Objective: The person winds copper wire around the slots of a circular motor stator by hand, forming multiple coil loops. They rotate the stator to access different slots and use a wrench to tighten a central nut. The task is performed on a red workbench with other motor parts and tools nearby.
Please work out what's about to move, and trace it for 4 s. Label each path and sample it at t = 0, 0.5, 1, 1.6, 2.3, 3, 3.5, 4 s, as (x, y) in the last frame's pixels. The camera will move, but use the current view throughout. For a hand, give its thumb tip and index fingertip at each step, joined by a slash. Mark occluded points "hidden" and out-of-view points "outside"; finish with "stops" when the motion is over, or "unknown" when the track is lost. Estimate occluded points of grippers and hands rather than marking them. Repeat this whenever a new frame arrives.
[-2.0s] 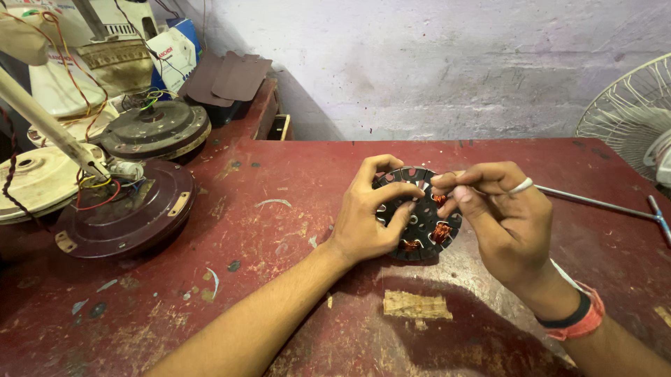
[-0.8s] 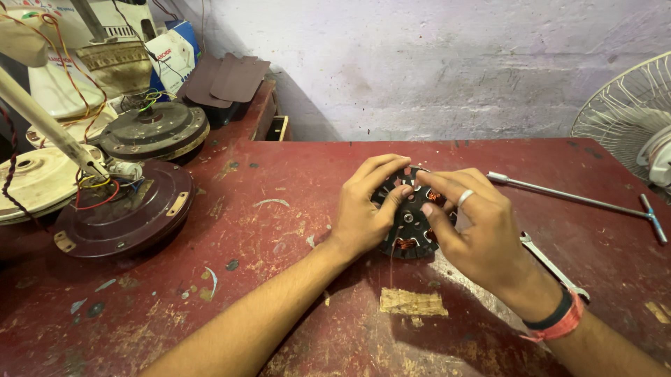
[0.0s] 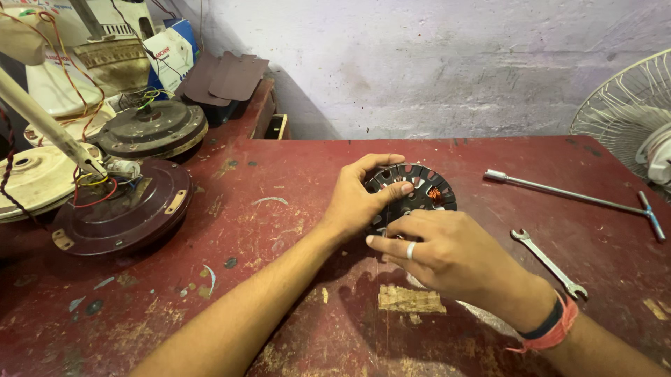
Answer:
thin copper wire strand: (388, 228) (418, 192) (425, 195) (434, 198) (410, 234) (415, 241) (417, 233) (419, 243)
left hand: (409, 189)/(404, 161) (410, 187)/(407, 170) (407, 186)/(415, 181) (406, 182)/(416, 179) (403, 182)/(407, 182) (401, 173)/(409, 175) (403, 180)/(408, 180) (401, 181)/(408, 183)
right hand: (389, 261)/(373, 245) (426, 200)/(426, 184) (438, 205)/(434, 194) (449, 205)/(449, 202) (387, 288)/(420, 298) (465, 174)/(475, 152) (417, 182)/(431, 156) (426, 222)/(416, 206)

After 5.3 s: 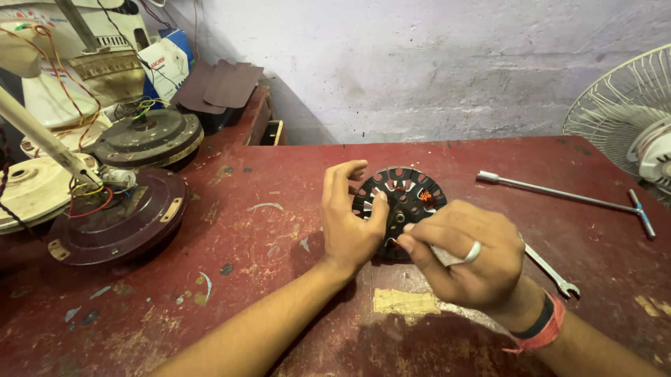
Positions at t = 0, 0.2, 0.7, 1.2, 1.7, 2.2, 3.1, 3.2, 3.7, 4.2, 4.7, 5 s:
thin copper wire strand: (399, 232) (403, 225) (399, 229) (403, 243) (416, 216) (423, 224) (391, 232) (392, 233) (389, 217) (409, 194) (403, 196) (406, 200)
left hand: (378, 194)/(364, 162) (378, 201)/(379, 173) (394, 215)/(407, 202) (389, 214)/(407, 209) (412, 221)/(408, 195) (435, 249)/(419, 261) (394, 190)/(388, 198) (392, 188)/(388, 197) (377, 183)/(380, 199) (395, 196)/(395, 187) (397, 199)/(397, 199) (399, 200)/(401, 195)
right hand: (405, 232)/(413, 232) (411, 225)/(419, 226) (405, 257)/(392, 238) (406, 284)/(398, 282) (418, 203)/(417, 227) (424, 198)/(423, 218) (396, 247)/(390, 245) (398, 251)/(392, 249) (402, 237)/(403, 246) (428, 194)/(420, 204) (414, 220)/(409, 191) (413, 210)/(412, 195)

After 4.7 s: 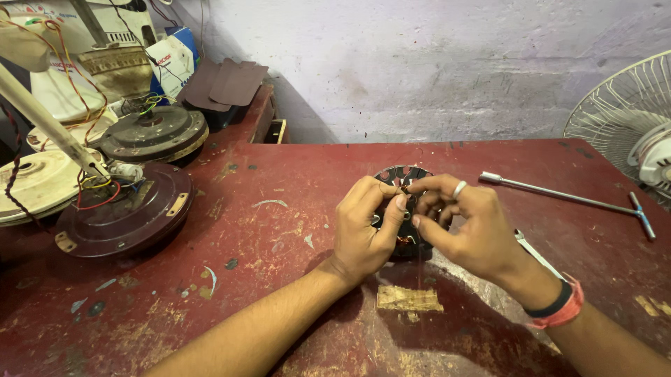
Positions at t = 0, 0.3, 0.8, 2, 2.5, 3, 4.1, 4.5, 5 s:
thin copper wire strand: (408, 195) (410, 198) (406, 196) (426, 217) (418, 214) (410, 209) (411, 205) (407, 215) (405, 212)
left hand: (402, 197)/(402, 197) (404, 198)/(406, 193) (398, 187)/(398, 184) (432, 233)/(412, 246) (415, 219)/(411, 222) (398, 209)/(395, 216) (402, 200)/(401, 214) (402, 197)/(396, 211) (394, 192)/(393, 210)
right hand: (418, 218)/(413, 190) (417, 208)/(416, 193) (418, 231)/(424, 217) (431, 192)/(425, 199) (429, 210)/(423, 210) (426, 211)/(420, 212) (432, 208)/(431, 222) (405, 228)/(425, 227) (417, 226)/(422, 235)

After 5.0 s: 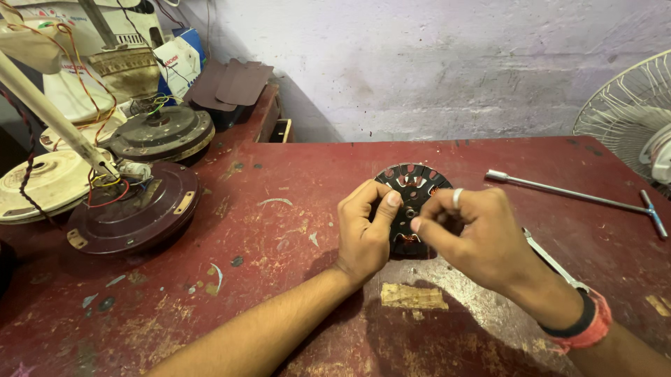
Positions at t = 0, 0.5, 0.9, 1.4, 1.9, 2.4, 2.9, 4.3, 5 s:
thin copper wire strand: (407, 209) (402, 210) (404, 206) (416, 201) (418, 204) (418, 202) (408, 209) (418, 196) (415, 205)
left hand: (396, 190)/(395, 208) (388, 188)/(394, 206) (392, 188)/(393, 203) (414, 209)/(411, 217) (407, 208)/(403, 219) (411, 201)/(412, 207) (400, 191)/(399, 202) (406, 201)/(404, 201) (410, 207)/(409, 205)
right hand: (419, 224)/(425, 233) (415, 226)/(418, 229) (411, 220)/(422, 219) (422, 204)/(425, 195) (429, 200)/(434, 200) (425, 205)/(427, 199) (421, 224)/(421, 218) (432, 198)/(431, 188) (419, 214)/(421, 210)

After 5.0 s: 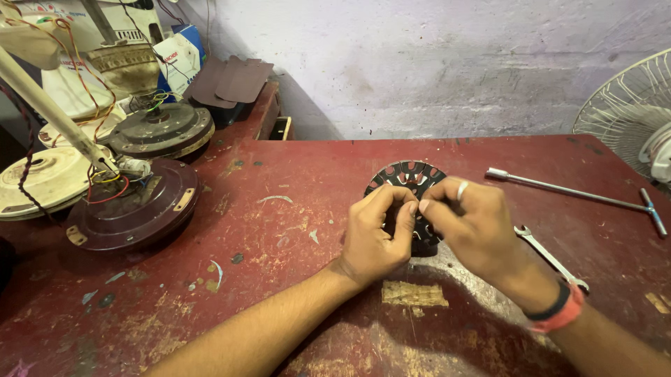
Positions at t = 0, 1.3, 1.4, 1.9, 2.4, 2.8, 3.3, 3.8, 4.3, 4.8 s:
thin copper wire strand: (418, 202) (415, 198) (415, 200) (418, 203) (416, 202) (419, 204) (417, 197) (420, 200) (436, 189) (415, 193)
right hand: (421, 211)/(423, 208) (428, 208)/(426, 198) (424, 209)/(425, 198) (426, 208)/(424, 202) (422, 211)/(425, 200) (427, 206)/(423, 212) (425, 204)/(424, 194) (427, 205)/(433, 200) (482, 165)/(485, 164) (431, 205)/(422, 190)

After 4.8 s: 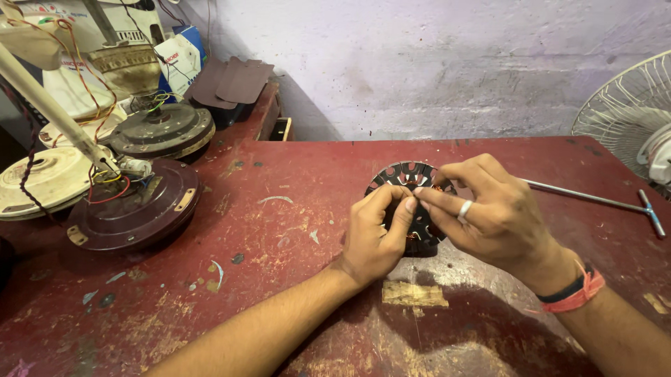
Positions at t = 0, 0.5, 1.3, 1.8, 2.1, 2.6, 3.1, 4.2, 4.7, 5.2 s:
thin copper wire strand: (416, 195) (424, 199) (423, 189) (414, 197) (429, 203) (416, 208) (415, 205) (417, 201) (429, 203) (422, 205)
left hand: (413, 200)/(412, 201) (418, 210)/(418, 189) (412, 199)/(410, 195) (410, 196)/(407, 193) (422, 216)/(425, 205) (412, 203)/(411, 196) (410, 202)/(409, 196) (411, 201)/(410, 199) (421, 218)/(422, 208) (422, 213)/(418, 207)
right hand: (432, 207)/(423, 192) (431, 206)/(432, 193) (452, 182)/(455, 172) (422, 211)/(423, 202) (439, 199)/(440, 191) (429, 218)/(430, 211) (425, 214)/(425, 208) (424, 208)/(425, 200) (435, 198)/(436, 193) (429, 208)/(434, 203)

